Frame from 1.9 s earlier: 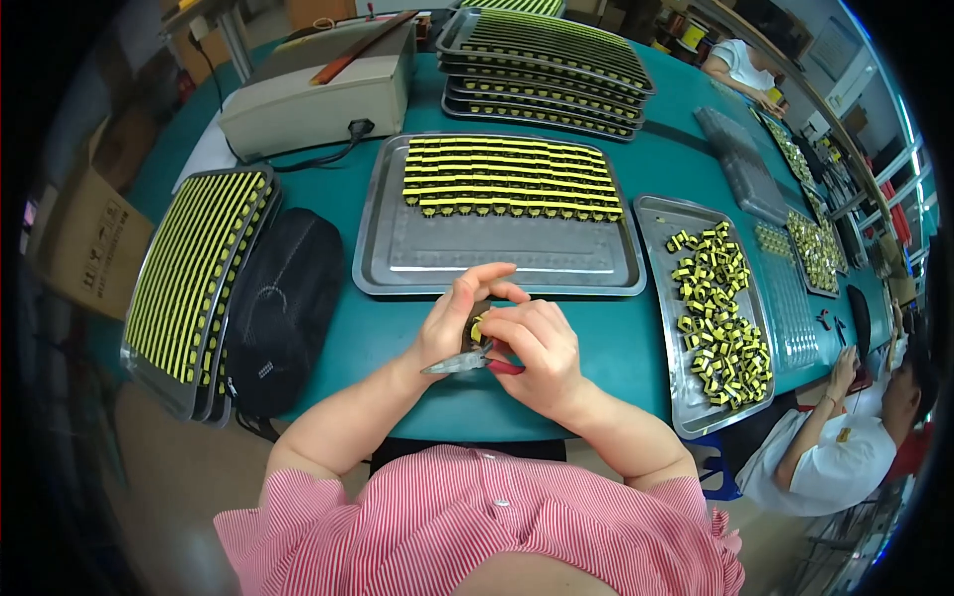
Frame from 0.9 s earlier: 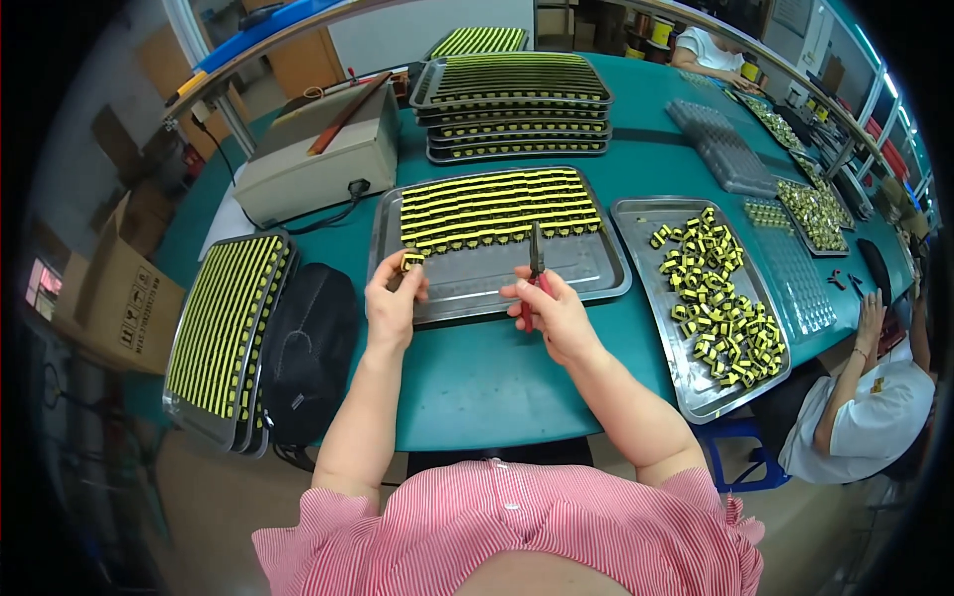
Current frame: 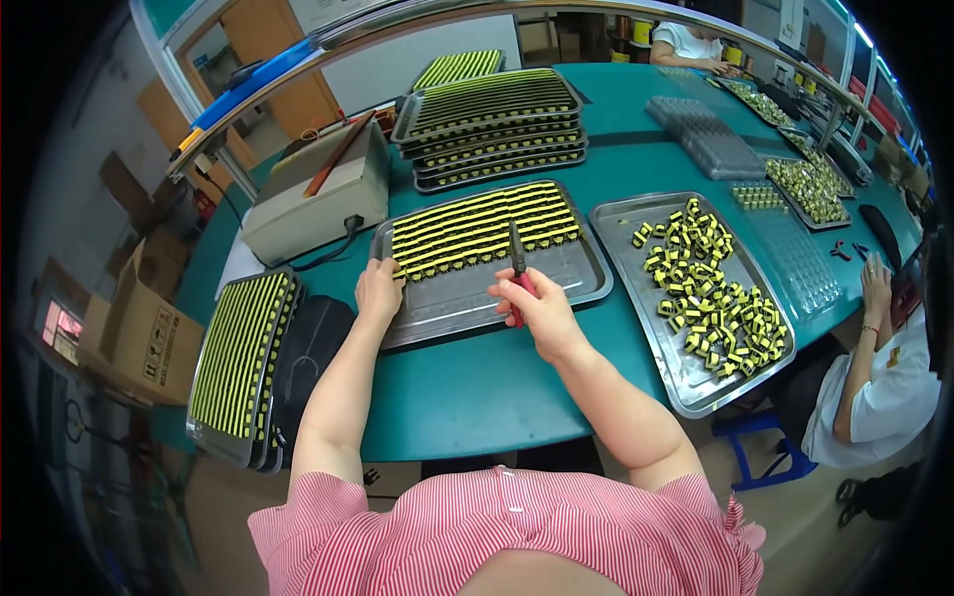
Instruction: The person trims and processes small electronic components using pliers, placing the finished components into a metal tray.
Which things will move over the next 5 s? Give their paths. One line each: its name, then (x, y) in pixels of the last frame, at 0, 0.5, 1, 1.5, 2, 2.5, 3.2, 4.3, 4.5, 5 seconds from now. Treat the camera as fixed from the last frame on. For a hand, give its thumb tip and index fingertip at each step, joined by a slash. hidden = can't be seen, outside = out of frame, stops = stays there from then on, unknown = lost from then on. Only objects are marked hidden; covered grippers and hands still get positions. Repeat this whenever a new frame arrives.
red-handled pliers: (519, 271) (522, 268) (526, 265) (615, 219) (630, 252) (640, 245) (502, 301) (507, 302) stops
left hand: (399, 283)/(394, 270) (401, 283)/(395, 271) (483, 331)/(477, 331) (492, 345)/(489, 340) (489, 345)/(488, 340) (496, 347)/(494, 339) (475, 320)/(482, 313) (479, 340)/(474, 318) stops
right hand: (501, 282)/(497, 278) (503, 280)/(499, 276) (518, 275)/(526, 269) (621, 232)/(624, 230) (643, 255)/(645, 257) (650, 260)/(660, 247) (492, 328)/(490, 307) stops

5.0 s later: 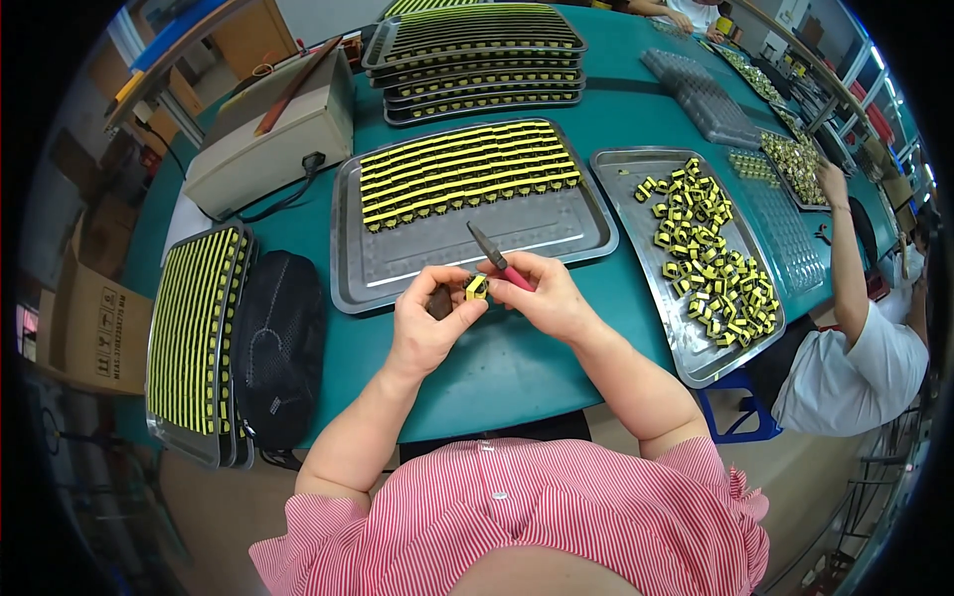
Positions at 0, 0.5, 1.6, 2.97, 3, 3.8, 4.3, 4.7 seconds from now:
red-handled pliers: (501, 262) (498, 264) (495, 276) (495, 276) (495, 276) (499, 284) (495, 277) (505, 263)
small brown plate: (438, 302) (439, 302) hidden (408, 291) (408, 291) (420, 293) (431, 288) (444, 291)
yellow and black component: (477, 288) (476, 288) hidden (439, 264) (439, 264) (447, 265) (459, 267) (476, 275)
right hand: (490, 284)/(482, 267) (491, 285)/(486, 268) (504, 283)/(513, 267) (498, 288)/(509, 268) (498, 288)/(509, 269) (496, 291)/(517, 283) (486, 290)/(488, 291) (496, 269)/(478, 281)

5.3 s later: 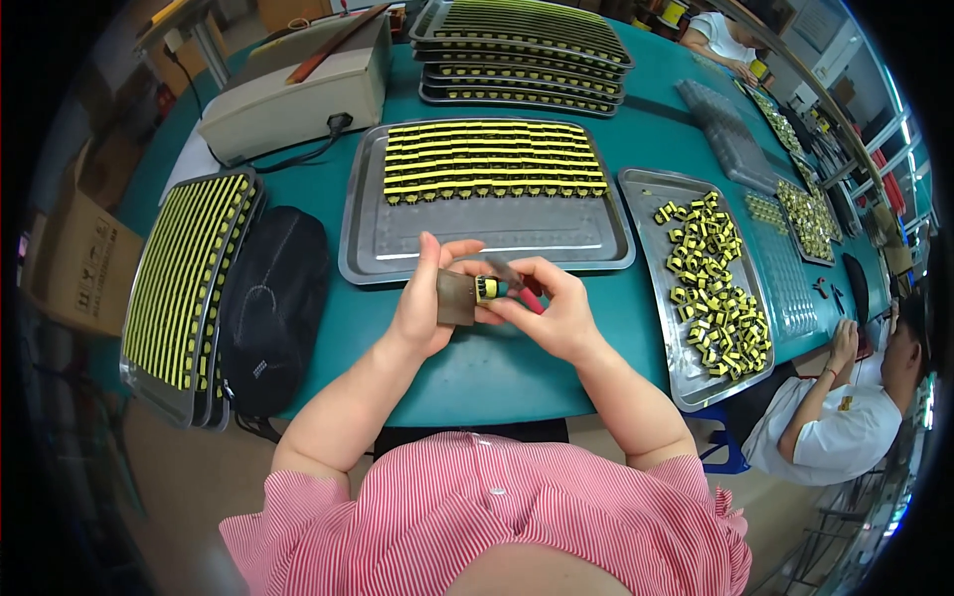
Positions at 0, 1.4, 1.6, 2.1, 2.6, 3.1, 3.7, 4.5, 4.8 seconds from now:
red-handled pliers: (516, 285) (493, 338) (489, 342) (491, 347) (490, 350) (480, 332) (548, 259) (626, 229) (746, 244)
small brown plate: (456, 298) (464, 311) (464, 311) (465, 312) (468, 314) (467, 311) (485, 281) (475, 251) hidden
yellow and black component: (487, 288) (476, 308) (474, 312) (473, 314) (474, 316) (470, 311) (515, 272) (509, 254) (557, 211)
left hand: (421, 232)/(481, 246) (437, 262)/(496, 245) (434, 254)/(503, 248) (430, 252)/(507, 251) (444, 251)/(514, 256) (460, 254)/(507, 257) (518, 293)/(519, 255) (505, 262)/(503, 245) (553, 223)/(548, 205)
right hand: (495, 305)/(501, 274) (500, 323)/(493, 302) (500, 326)/(490, 306) (501, 331)/(491, 309) (498, 334)/(491, 311) (493, 326)/(484, 304) (533, 270)/(522, 249) (611, 216)/(615, 206) (725, 227)/(728, 223)

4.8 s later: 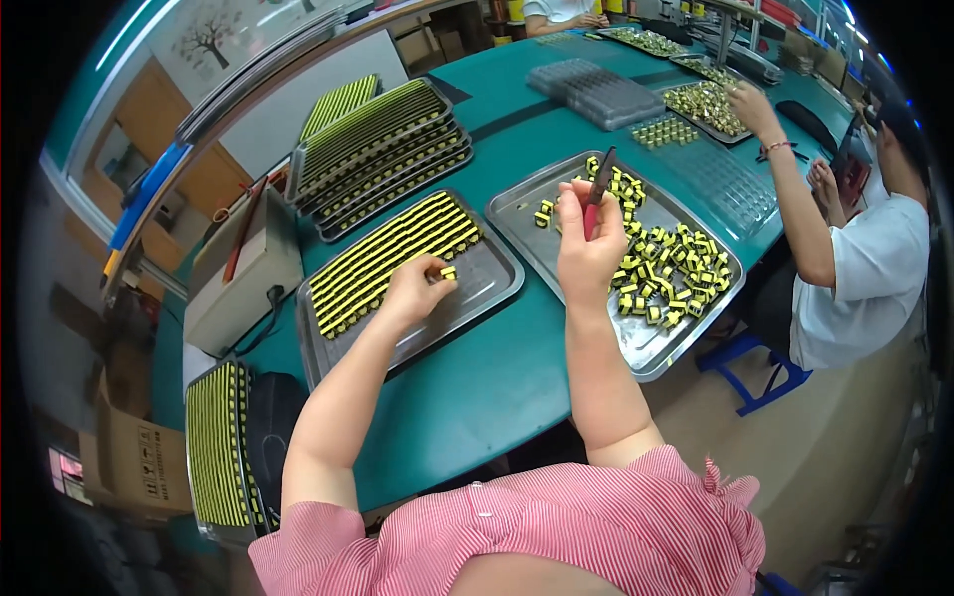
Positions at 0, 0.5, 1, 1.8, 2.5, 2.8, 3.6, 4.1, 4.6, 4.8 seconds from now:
red-handled pliers: (596, 194) (617, 191) (634, 194) (559, 201) (553, 200) (476, 245) (420, 335) (422, 330) (428, 325) (426, 338)
yellow and black component: (447, 274) (477, 241) stops
yellow and black component: hidden hidden hidden hidden hidden (457, 259) (402, 351) (410, 358) (405, 363) (389, 359)
left hand: (452, 285)/(443, 272) (476, 251)/(473, 236) (478, 249)/(469, 233) (429, 358)/(417, 347) (440, 358)/(429, 346) (410, 349)/(409, 333) (406, 363)/(399, 344) (407, 367)/(399, 357) (409, 375)/(404, 352) (399, 370)/(392, 350)
right hand: (562, 196)/(567, 189) (589, 191)/(598, 185) (608, 189)/(618, 184) (556, 211)/(567, 203) (553, 211)/(567, 203) (457, 267)/(469, 256) (412, 358)/(411, 340) (416, 357)/(412, 342) (419, 353)/(420, 338) (425, 348)/(430, 329)

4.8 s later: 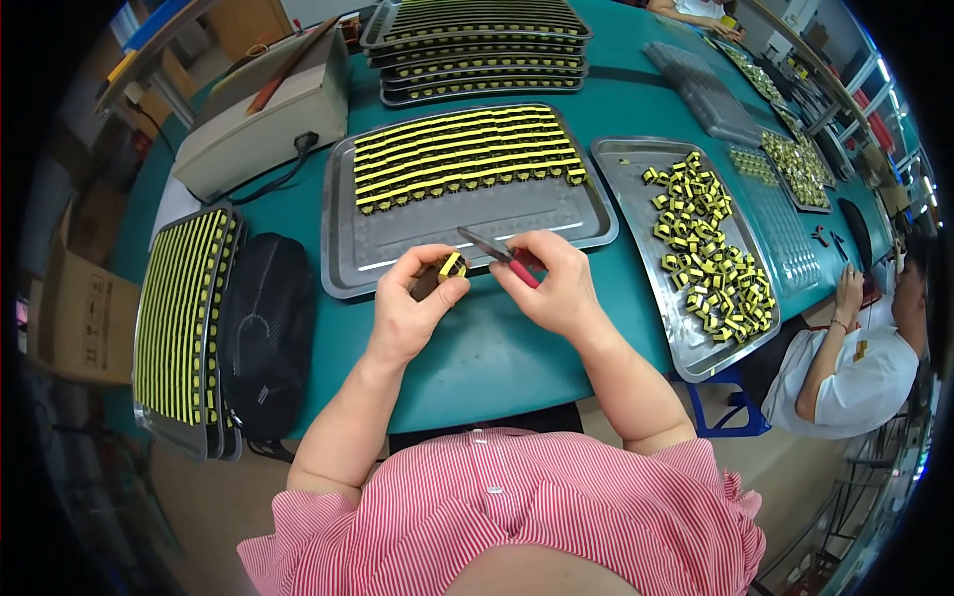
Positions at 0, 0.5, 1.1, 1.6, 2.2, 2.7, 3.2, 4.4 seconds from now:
left hand: (463, 283)/(457, 255) (452, 277)/(439, 246) (455, 278)/(438, 248) (454, 273)/(438, 248) (448, 269)/(440, 248) (448, 271)/(437, 245) (452, 271)/(437, 245) (452, 274)/(448, 252)

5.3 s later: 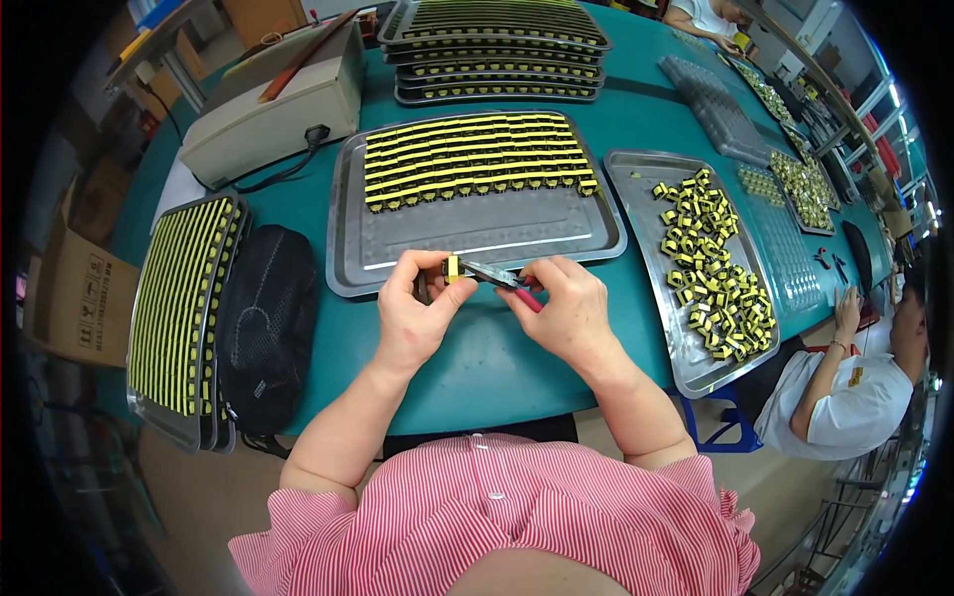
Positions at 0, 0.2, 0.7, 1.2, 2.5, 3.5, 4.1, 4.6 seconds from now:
small brown plate: (422, 288) (416, 284) (416, 280) (416, 282) hidden (430, 286) (447, 296) (447, 298)
yellow and black component: (453, 268) (446, 265) (439, 269) (439, 270) (444, 274) (459, 268) (465, 280) (467, 285)
left hand: (472, 284)/(449, 260) (469, 279)/(442, 254) (460, 278)/(435, 261) (451, 279)/(431, 262) (454, 284)/(437, 268) (468, 283)/(463, 253) (478, 287)/(480, 270) (487, 294)/(478, 272)
right hand: (508, 293)/(529, 280) (502, 288)/(521, 273) (501, 297)/(519, 279) (498, 301)/(514, 281) (510, 299)/(520, 281) (487, 311)/(491, 297) (488, 300)/(496, 269) (489, 302)/(491, 268)

